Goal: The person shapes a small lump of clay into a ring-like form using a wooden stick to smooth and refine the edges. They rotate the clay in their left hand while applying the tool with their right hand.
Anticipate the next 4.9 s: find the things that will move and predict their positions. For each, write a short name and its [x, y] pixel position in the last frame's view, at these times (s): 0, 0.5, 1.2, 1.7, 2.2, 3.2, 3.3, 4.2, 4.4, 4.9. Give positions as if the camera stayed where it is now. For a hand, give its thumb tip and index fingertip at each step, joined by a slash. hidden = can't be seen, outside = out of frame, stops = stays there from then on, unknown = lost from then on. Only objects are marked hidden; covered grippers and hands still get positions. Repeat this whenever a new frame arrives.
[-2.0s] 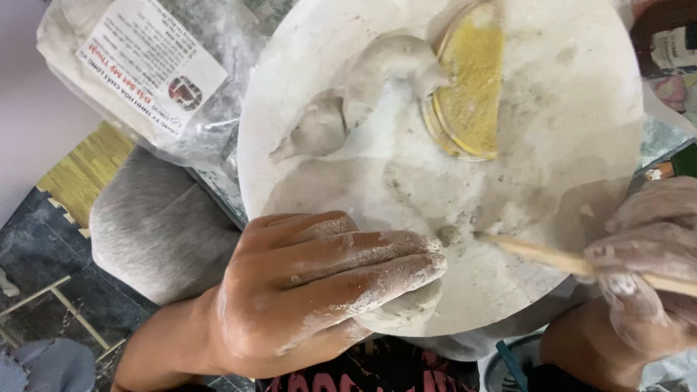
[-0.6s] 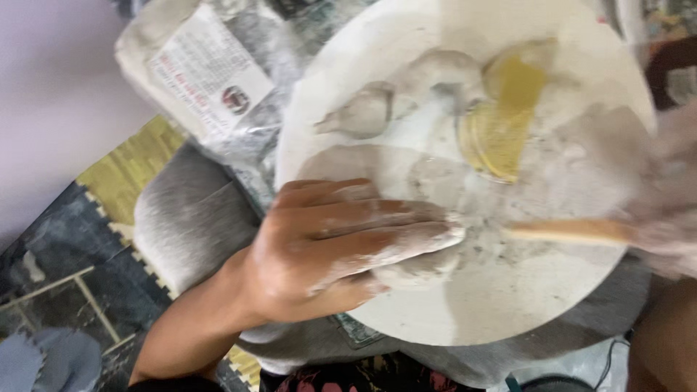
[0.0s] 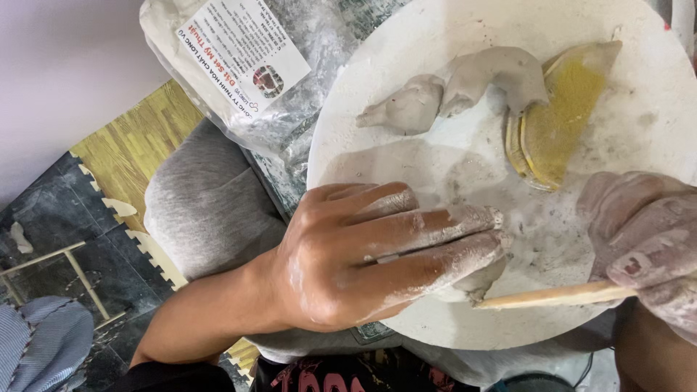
gray clay ring: [468, 274] [477, 283] [461, 284] [463, 294] [458, 304] [452, 300] [452, 301] [442, 351] [443, 361] [445, 363]
wooden sculpting tool: [588, 293] [602, 272] [611, 293] [627, 316] [601, 324] [606, 332] [601, 315] [601, 334] [606, 355] [588, 330]
left hand: [457, 256]/[479, 248] [455, 287]/[448, 270] [442, 296]/[470, 243] [473, 274]/[480, 255] [472, 291]/[474, 263] [481, 284]/[476, 265] [477, 281]/[473, 264] [416, 388]/[459, 344] outside/[463, 356] [428, 388]/[477, 362]
right hand: [614, 298]/[614, 262] [660, 267]/[609, 249] [656, 286]/[643, 303] [639, 290]/[632, 314] [620, 287]/[609, 319] [623, 287]/[588, 310] [619, 295]/[578, 300] [661, 324]/[641, 305] [652, 339]/[646, 332] [630, 311]/[612, 304]

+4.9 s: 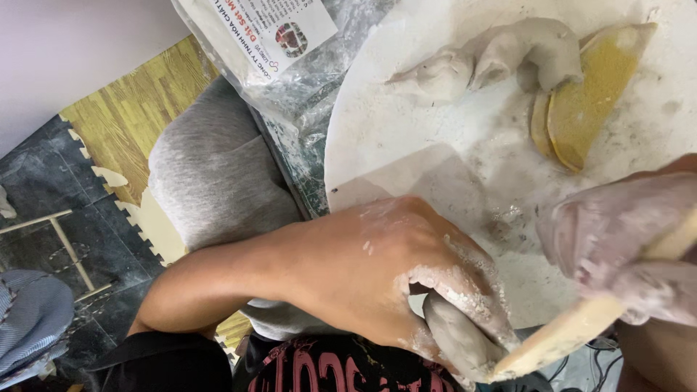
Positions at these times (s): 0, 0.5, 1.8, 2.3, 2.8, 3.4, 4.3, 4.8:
gray clay ring: [462, 335] [493, 287] [537, 220] [524, 205] [525, 205] [515, 206] [531, 226] [537, 240]
wooden sculpting tool: [597, 310] [651, 312] [690, 203] [614, 287] [624, 297] [601, 299] [612, 318] [615, 304]
left hand: [442, 360]/[496, 333] [466, 285]/[519, 252] [486, 244]/[529, 148] [513, 291]/[527, 135] [508, 277]/[541, 151] [505, 267]/[546, 149] [507, 289]/[557, 175] [511, 295]/[579, 209]
right hand: [642, 291]/[621, 286] [687, 306]/[652, 296] outside/[666, 275] [674, 344]/[644, 301] [662, 339]/[640, 305] [673, 332]/[647, 311] [657, 300]/[629, 288] [654, 297]/[630, 290]

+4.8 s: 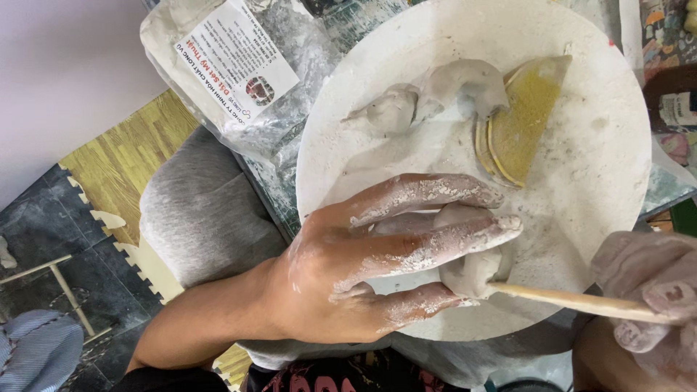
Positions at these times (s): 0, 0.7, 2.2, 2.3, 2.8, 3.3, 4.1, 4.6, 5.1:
gray clay ring: [473, 257] [476, 293] [457, 239] [456, 239] [456, 232] [453, 230] [447, 236] [447, 239] [451, 253]
wooden sculpting tool: [604, 306] [601, 325] [587, 315] [585, 320] [583, 320] [571, 301] [552, 311] [546, 335] [552, 348]
left hand: [461, 308]/[495, 229] [437, 330]/[500, 275] [462, 294]/[464, 190] [463, 294]/[466, 191] [463, 287]/[460, 179] [460, 293]/[447, 168] [456, 301]/[447, 179] [454, 306]/[445, 181] [448, 319]/[451, 196]
right hand: [641, 296]/[617, 291] [641, 297]/[620, 313] [642, 361]/[618, 328] [641, 366]/[618, 332] [632, 371]/[617, 333] [598, 371]/[596, 332] [550, 362]/[555, 325] [557, 361]/[559, 336] [559, 371]/[572, 345]

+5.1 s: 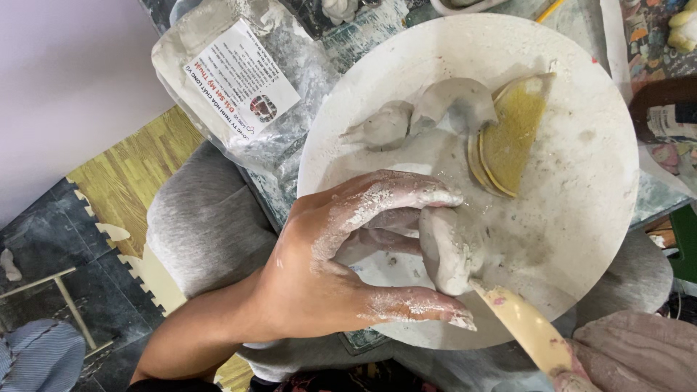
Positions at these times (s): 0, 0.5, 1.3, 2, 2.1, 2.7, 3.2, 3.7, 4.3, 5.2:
gray clay ring: [446, 250] [447, 252] [452, 236] [449, 245] [450, 252] [453, 259] [451, 257] [449, 260] [443, 243] [460, 257]
wooden sculpting tool: [550, 353] [547, 351] [554, 337] [620, 312] [606, 315] [610, 306] [589, 337] [556, 344] [542, 330] [583, 320]
left hand: [445, 314]/[445, 197] [446, 318]/[445, 193] [461, 283]/[455, 199] [448, 307]/[450, 187] [444, 317]/[450, 196] [448, 328]/[448, 208] [444, 322]/[447, 205] [451, 326]/[446, 201] [455, 303]/[435, 194] [455, 318]/[459, 209]
right hand: [557, 376]/[569, 350] [553, 375]/[560, 338] [564, 358]/[568, 342] [606, 349]/[597, 319] [611, 343]/[600, 313] [589, 346]/[582, 326] [579, 343]/[575, 325] [564, 363]/[562, 345] [558, 365]/[552, 335] [622, 347]/[609, 335]

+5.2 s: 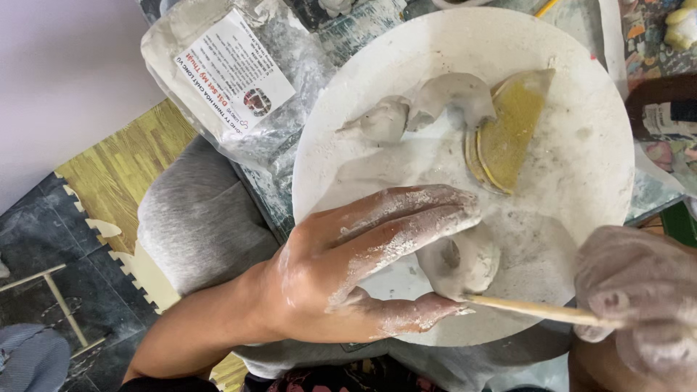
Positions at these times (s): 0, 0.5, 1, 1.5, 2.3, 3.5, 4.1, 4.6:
gray clay ring: [458, 258] [470, 281] [471, 286] [471, 288] [470, 286] [470, 293] [474, 301] [474, 307]
wooden sculpting tool: [579, 317] [583, 319] [595, 329] [585, 325] [609, 358] [594, 367] [605, 362] [597, 362]
left hand: [453, 319]/[457, 210] [442, 324]/[482, 236] [443, 330]/[486, 244] [444, 328]/[483, 246] [451, 354]/[467, 221] [449, 360]/[474, 237] [447, 368]/[475, 245] [448, 359]/[483, 260]
right hand: [618, 344]/[605, 332] [658, 313]/[608, 293] [642, 270]/[638, 282] [633, 315]/[621, 320] [623, 355]/[614, 349] [630, 387]/[628, 374] [623, 383]/[630, 369] [632, 367]/[625, 351]

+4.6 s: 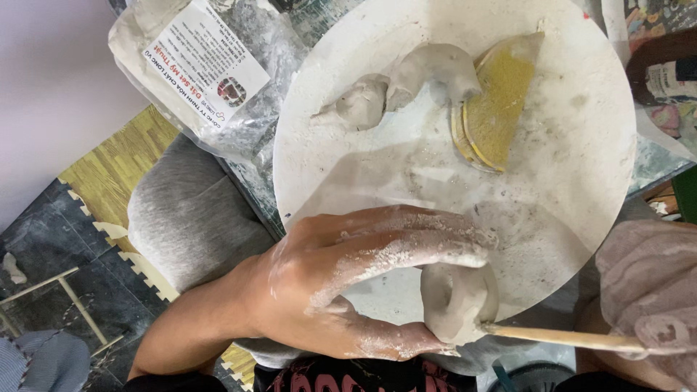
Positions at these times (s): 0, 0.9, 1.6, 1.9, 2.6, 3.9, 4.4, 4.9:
gray clay ring: [458, 301] [458, 298] [443, 260] [436, 243] [436, 285] [429, 286] [431, 277] [428, 298]
wooden sculpting tool: [604, 342] [610, 345] [588, 314] [565, 325] [631, 271] [565, 242] [583, 232] [607, 278]
left hand: [435, 355]/[465, 250] [436, 354]/[465, 244] [445, 331]/[427, 198] [449, 311]/[410, 181] [394, 326]/[451, 258] [421, 286]/[448, 263] [418, 270]/[447, 260] [425, 318]/[441, 263]
right hand: [641, 346]/[634, 330] [654, 359]/[649, 343] [653, 373]/[644, 357] [646, 374]/[638, 361] [665, 281]/[651, 280] [600, 202]/[554, 211] [618, 189]/[574, 208] [642, 244]/[606, 238]

